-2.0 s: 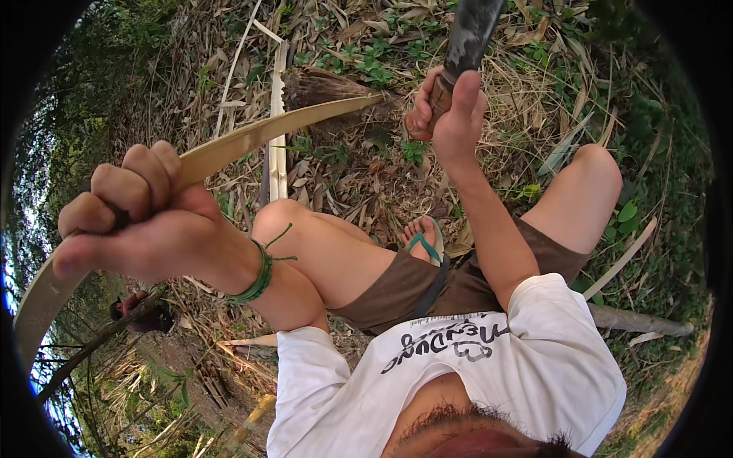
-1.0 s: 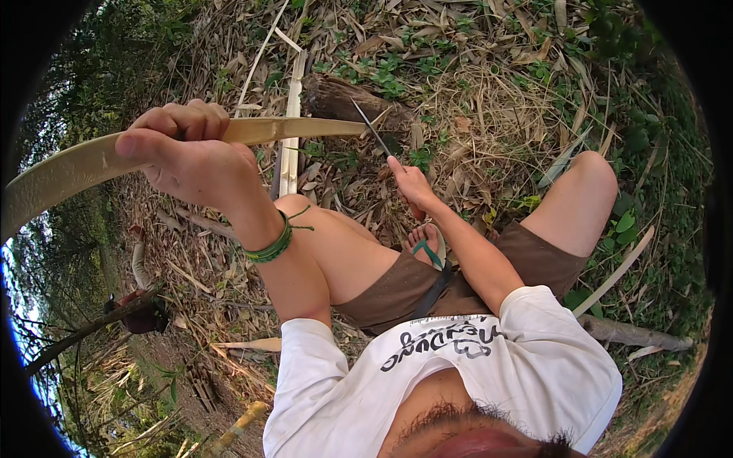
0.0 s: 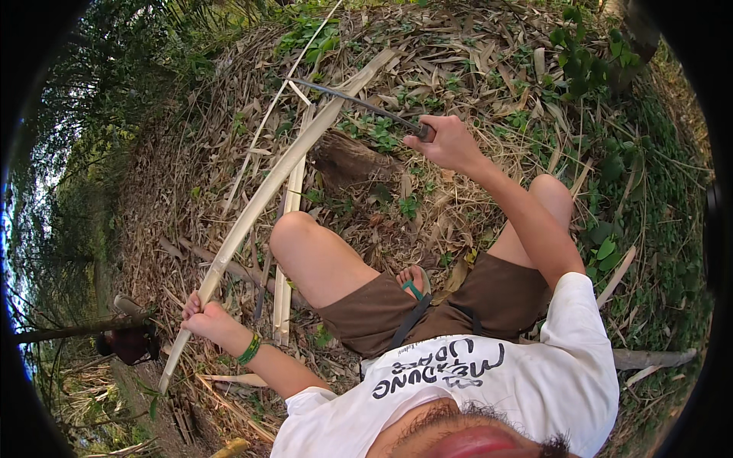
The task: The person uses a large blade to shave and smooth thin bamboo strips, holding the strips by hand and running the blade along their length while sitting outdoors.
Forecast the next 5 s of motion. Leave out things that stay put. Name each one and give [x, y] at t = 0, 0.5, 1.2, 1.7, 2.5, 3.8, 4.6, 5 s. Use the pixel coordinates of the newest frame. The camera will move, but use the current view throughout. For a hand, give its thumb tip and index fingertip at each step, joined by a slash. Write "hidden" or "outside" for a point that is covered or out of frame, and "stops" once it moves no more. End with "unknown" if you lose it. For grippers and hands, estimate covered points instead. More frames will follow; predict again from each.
machete with wooden handle: [372, 109] [484, 75] [493, 74] [431, 76] [483, 58] [395, 147] [391, 153] [462, 96]
long flat bamboo strip: [254, 210] [353, 220] [430, 205] [420, 213] [396, 220] [393, 236] [401, 226] [413, 242]
left hand: [176, 320]/[187, 317] [256, 337]/[272, 312] [432, 193]/[432, 224] [432, 183]/[429, 212] [389, 183]/[411, 205] [410, 200]/[403, 208] [410, 159]/[416, 188] [422, 186]/[428, 214]
right hand: [406, 141]/[425, 137] [441, 92]/[448, 101] [458, 102]/[462, 96] [443, 120]/[453, 110] [471, 91]/[484, 94] [444, 130]/[448, 127] [446, 151]/[452, 144] [495, 129]/[506, 133]

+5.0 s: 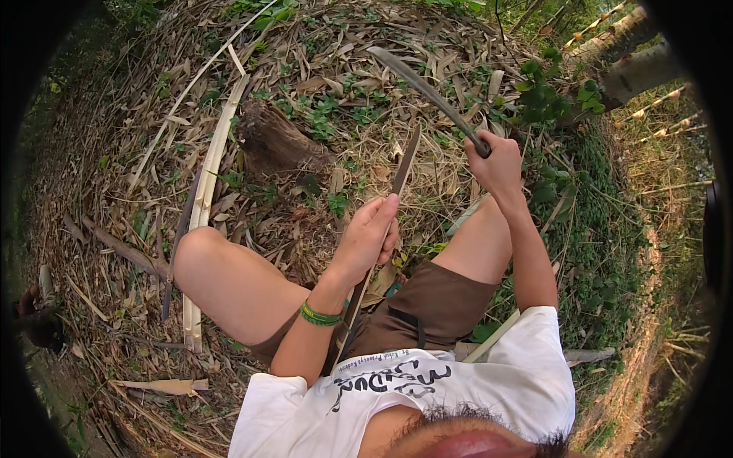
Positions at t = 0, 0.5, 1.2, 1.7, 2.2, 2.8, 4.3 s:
machete with wooden handle: [441, 103] [400, 148] [364, 184] [470, 107] [392, 181] [508, 89] [380, 196]
long flat bamboo strip: [372, 252] [370, 257] [369, 261] [377, 260] [376, 266] [363, 267] [375, 267]
left hand: [391, 191]/[391, 222] [399, 194]/[395, 217] [398, 199]/[396, 217] [404, 211]/[402, 231] [405, 207]/[399, 225] [386, 216]/[385, 236] [415, 225]/[412, 226]
right hand: [466, 143]/[475, 149] [440, 159]/[447, 157] [422, 194]/[427, 190] [481, 152]/[488, 162] [436, 178]/[441, 176] [518, 135]/[523, 147] [427, 194]/[431, 189]

